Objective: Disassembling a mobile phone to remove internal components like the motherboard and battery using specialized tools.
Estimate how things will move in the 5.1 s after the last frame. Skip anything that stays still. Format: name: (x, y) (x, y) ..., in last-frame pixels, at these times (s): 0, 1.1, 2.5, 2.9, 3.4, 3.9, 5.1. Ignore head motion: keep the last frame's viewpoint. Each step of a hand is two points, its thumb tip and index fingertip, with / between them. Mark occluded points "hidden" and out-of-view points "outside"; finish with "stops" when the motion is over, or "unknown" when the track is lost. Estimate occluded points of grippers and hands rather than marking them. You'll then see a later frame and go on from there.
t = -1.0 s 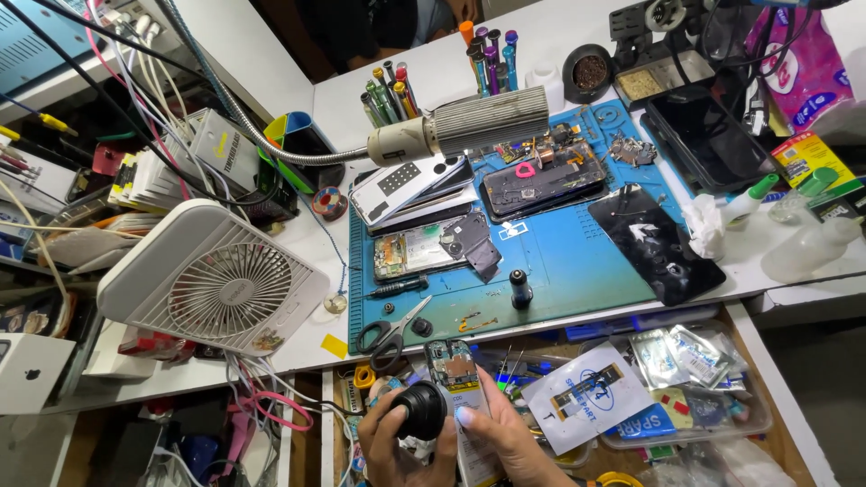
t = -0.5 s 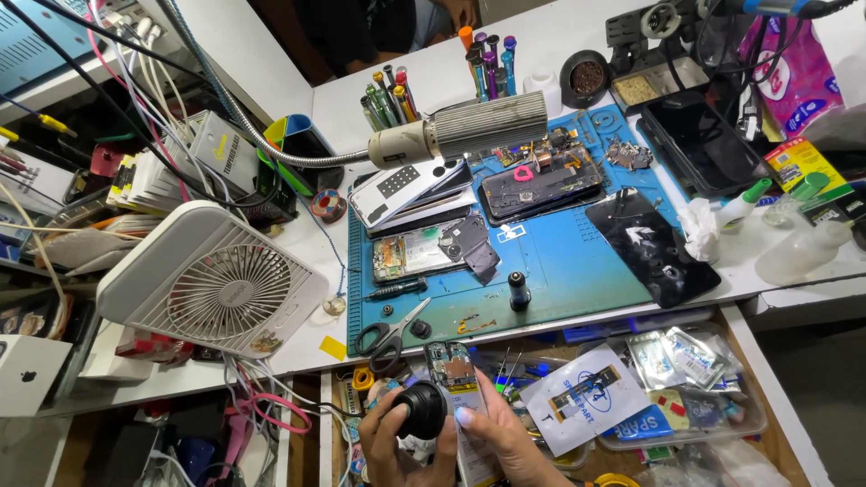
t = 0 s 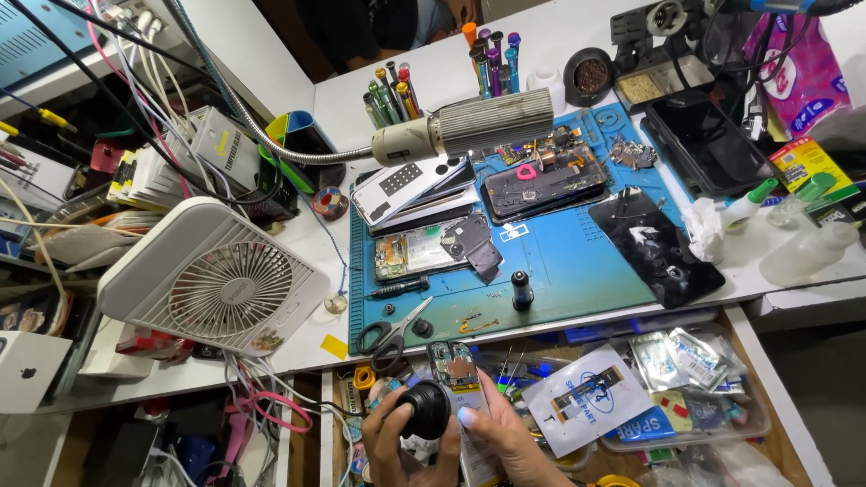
left hand: (454, 418)/(406, 404) (441, 423)/(391, 415) (449, 413)/(406, 405) stops
right hand: (465, 400)/(471, 369) (462, 404)/(450, 364) (467, 402)/(458, 367) (466, 401)/(461, 369) (466, 397)/(472, 375) (468, 398)/(463, 368) (460, 413)/(471, 369)

